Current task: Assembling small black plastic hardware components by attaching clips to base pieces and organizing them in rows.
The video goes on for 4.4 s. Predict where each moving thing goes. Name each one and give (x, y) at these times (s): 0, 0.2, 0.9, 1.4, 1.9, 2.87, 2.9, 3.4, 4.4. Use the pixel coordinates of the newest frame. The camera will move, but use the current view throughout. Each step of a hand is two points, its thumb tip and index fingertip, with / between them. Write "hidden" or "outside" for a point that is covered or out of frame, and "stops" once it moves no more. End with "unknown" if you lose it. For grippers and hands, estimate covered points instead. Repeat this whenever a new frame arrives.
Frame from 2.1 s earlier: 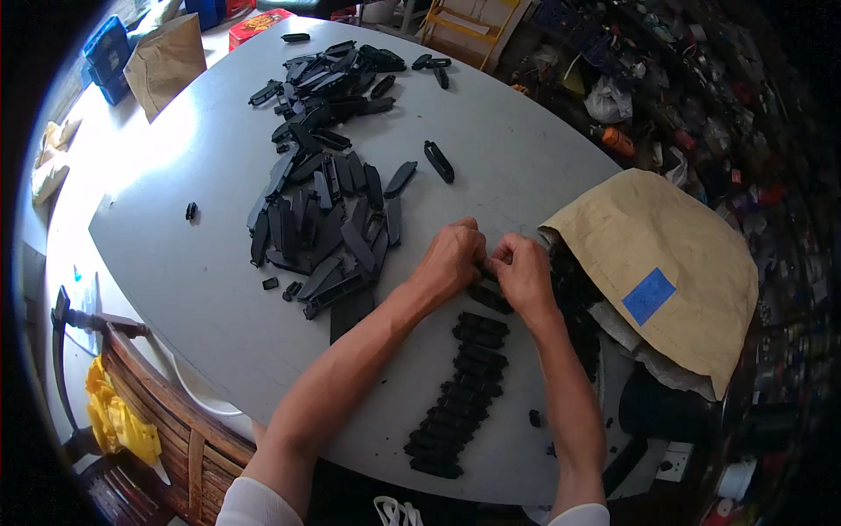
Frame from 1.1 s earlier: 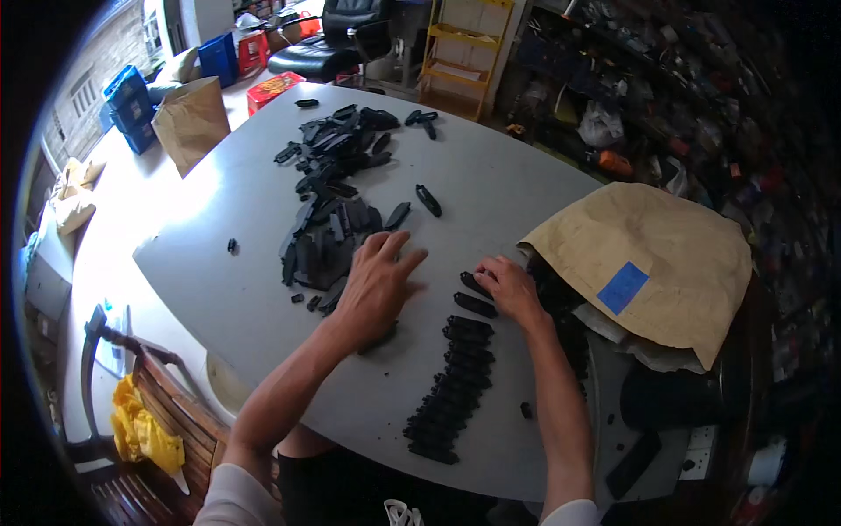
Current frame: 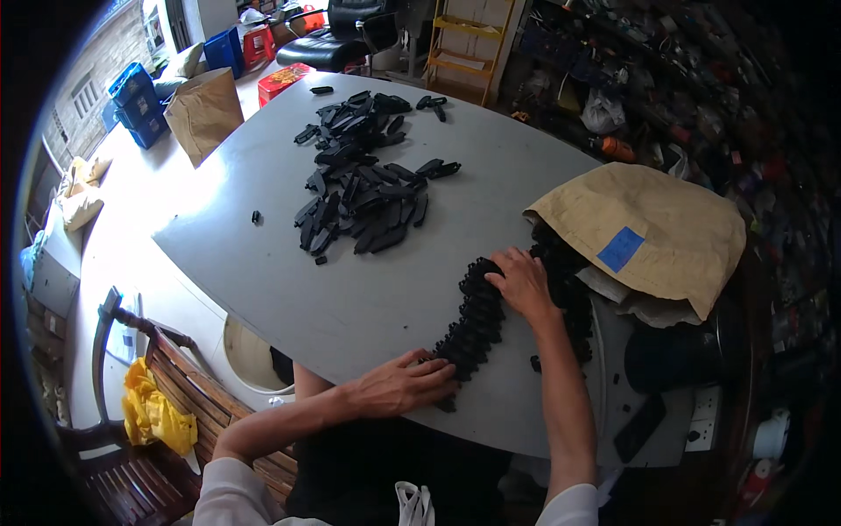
white plastic rod: (602, 355) (602, 355) (602, 355) (602, 355) (596, 337) (517, 378) (510, 379) (564, 363) (495, 374)
black plastic piece with clip: (440, 401) (398, 385) (331, 317) stops
black plastic piece with clip: (403, 361) (388, 350) (343, 313) stops
black plastic piece with clip: (410, 354) (397, 345) (355, 313) stops
black plastic piece with clip: (477, 349) (477, 349) (477, 349) (477, 349) (477, 349) (477, 349) (477, 349) (477, 349) (491, 403)
black plastic piece with clip: (488, 270) (495, 283) (486, 352) (484, 339) (482, 367) (504, 394) (503, 394) (537, 395) (535, 393)
left hand: (428, 393)/(455, 380) (388, 368)/(418, 373) (334, 333)/(360, 318) (471, 384)/(489, 355) (478, 394)/(476, 368) (489, 403)/(494, 393) (489, 403)/(494, 393) (516, 393)/(516, 376) (470, 405)/(475, 396)
right hand: (489, 275)/(496, 261) (493, 290)/(503, 281) (512, 354)/(527, 349) (548, 355)/(550, 336) (606, 376)/(611, 374) (534, 427)/(537, 429) (532, 428)/(535, 429) (566, 418)/(565, 423) (513, 427)/(516, 430)

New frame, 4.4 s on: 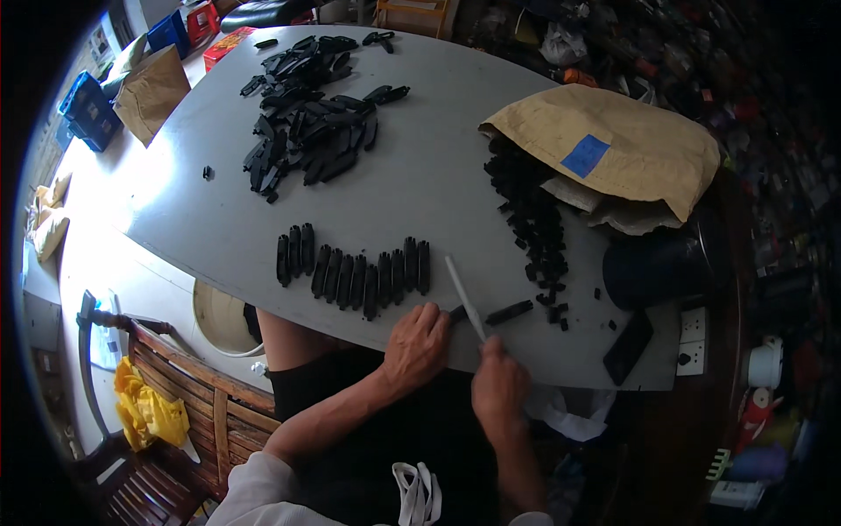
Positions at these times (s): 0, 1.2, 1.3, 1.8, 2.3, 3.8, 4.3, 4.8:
white plastic rod: (465, 299) (465, 279) (483, 272) (501, 271) (469, 284) (463, 282) (469, 272) (483, 271)
black plastic piece with clip: (397, 276) (397, 276) (397, 276) (397, 276) (397, 276) (412, 280) (430, 302) (450, 305)
black plastic piece with clip: (410, 264) (410, 264) (410, 264) (410, 264) (428, 289) (462, 312) stops
black plastic piece with clip: (423, 266) (438, 309) (436, 308) (450, 304) (470, 312) stops
black plastic piece with clip: (455, 316) (494, 310) stops
left hand: (441, 331)/(444, 320) (422, 332)/(426, 314) (422, 332)/(426, 316) (442, 328)/(442, 314) (427, 322)/(430, 293) (417, 312)/(419, 280) (424, 323)/(428, 304) (450, 319)/(444, 294)
right hand: (490, 351)/(494, 355) (483, 339)/(489, 348) (487, 339)/(492, 347) (509, 331)/(511, 340) (488, 338)/(493, 346) (480, 338)/(487, 345) (475, 343)/(480, 347) (499, 332)/(503, 338)

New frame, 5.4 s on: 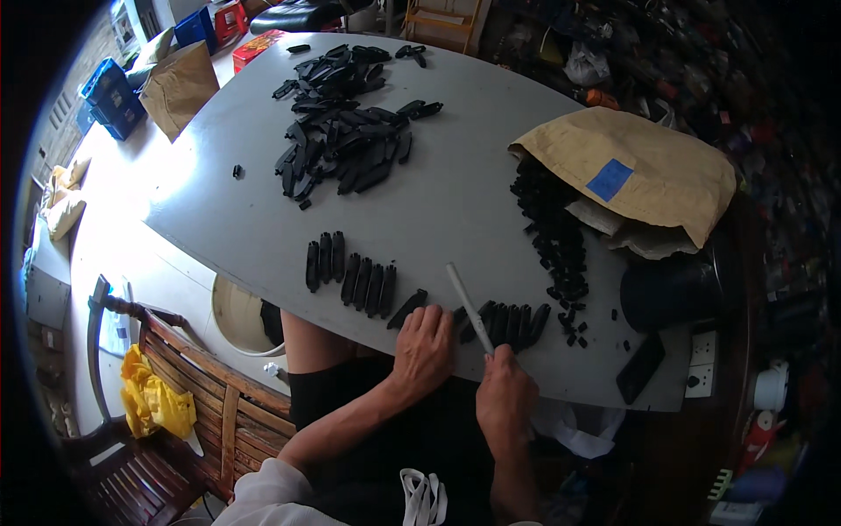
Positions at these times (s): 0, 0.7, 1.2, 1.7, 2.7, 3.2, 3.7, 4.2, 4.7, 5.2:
white plastic rod: (469, 308) (501, 287) (503, 288) (478, 300) (485, 267) (496, 266) (452, 293) (442, 292) (473, 275) (438, 291)
black plastic piece with clip: (374, 289) (374, 289) (374, 289) (374, 289) (374, 289) (374, 289) (374, 289) (374, 289) (374, 289) (415, 304)
black plastic piece with clip: (388, 291) (388, 291) (388, 291) (388, 291) (388, 291) (388, 291) (410, 289) (423, 306) (435, 312) (435, 312)
black plastic piece with clip: (407, 309) (407, 309) (407, 309) (424, 300) (431, 305) (444, 303) (462, 315) stops
left hand: (446, 333)/(448, 315) (447, 333)/(448, 323) (455, 331)/(453, 318) (412, 314)/(415, 295) (427, 324)/(426, 316) (441, 324)/(436, 313) (405, 312)/(407, 298) (421, 320)/(420, 311) (422, 319)/(413, 297) (413, 321)/(412, 306)
right hand: (489, 357)/(496, 364) (510, 351)/(513, 354) (511, 351)/(513, 356) (496, 356)/(501, 361) (498, 335)/(501, 337) (510, 331)/(512, 336) (478, 348)/(484, 352) (471, 336)/(475, 341) (494, 333)/(500, 342) (464, 340)/(471, 346)

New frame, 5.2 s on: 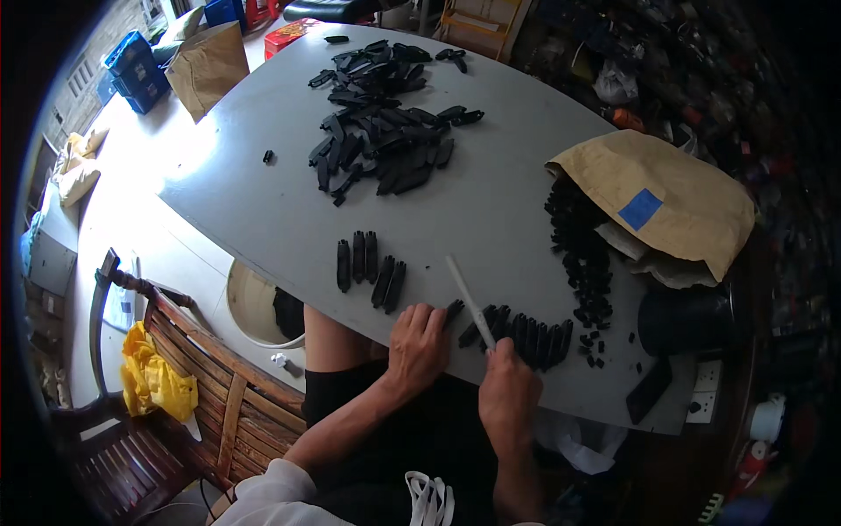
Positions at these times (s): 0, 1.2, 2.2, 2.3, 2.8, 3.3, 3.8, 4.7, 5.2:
white plastic rod: (470, 301) (456, 301) (460, 268) (465, 259) (452, 292) (465, 278) (458, 289) (511, 300) (489, 300)
black plastic piece with clip: (382, 281) (404, 284) (423, 298) (422, 298) (421, 300) (422, 294) (417, 299) (444, 319) (444, 319)
black plastic piece with clip: (394, 287) (417, 289) (433, 305) (433, 305) (430, 309) (432, 302) (429, 305) (458, 322) (458, 322)
black plastic piece with clip: (451, 313) (467, 323) stops
left hand: (441, 328)/(443, 313) (405, 308)/(408, 286) (427, 325)/(419, 294) (426, 324)/(418, 294) (422, 326)/(416, 296) (425, 319)/(416, 289) (423, 319)/(414, 290) (388, 304)/(376, 273) (380, 288)/(369, 254)
right hand: (492, 352)/(498, 358) (480, 351)/(488, 359) (478, 330)/(482, 334) (482, 328)/(487, 331) (473, 338)/(476, 340) (476, 347)/(479, 351) (476, 347)/(480, 350) (516, 359)/(519, 368) (501, 354)/(506, 362)

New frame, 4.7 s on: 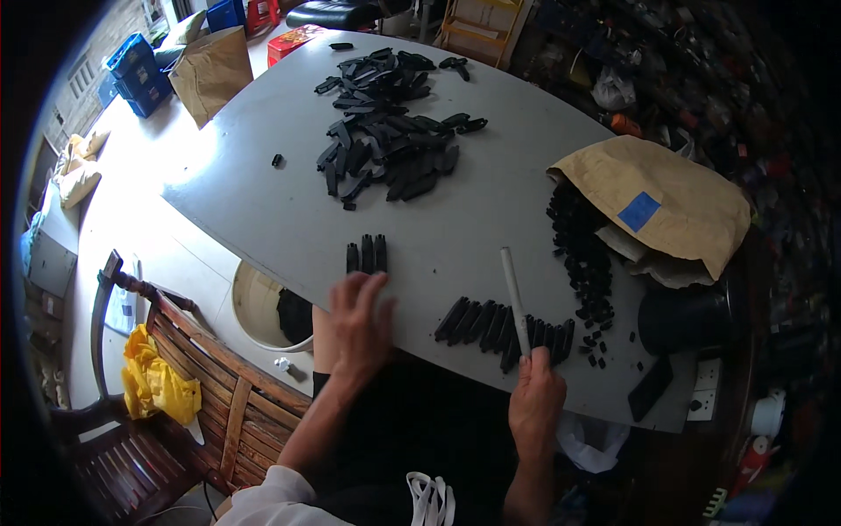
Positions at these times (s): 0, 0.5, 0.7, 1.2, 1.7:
white plastic rod: (515, 301) (494, 301) (484, 300) (446, 299) (434, 304)
black plastic piece with clip: (367, 255) (380, 261) (380, 262) (393, 286) (395, 288)
black plastic piece with clip: (381, 255) (392, 259) (393, 260) (418, 302) (426, 312)
left hand: (395, 306)/(384, 275) (387, 291)/(377, 257) (395, 290)/(381, 254) (408, 322)/(411, 298) (416, 330)/(421, 313)
right hand: (521, 358)/(524, 367) (506, 353)/(511, 361) (500, 352)/(506, 360) (466, 347)/(474, 355) (460, 351)/(466, 355)

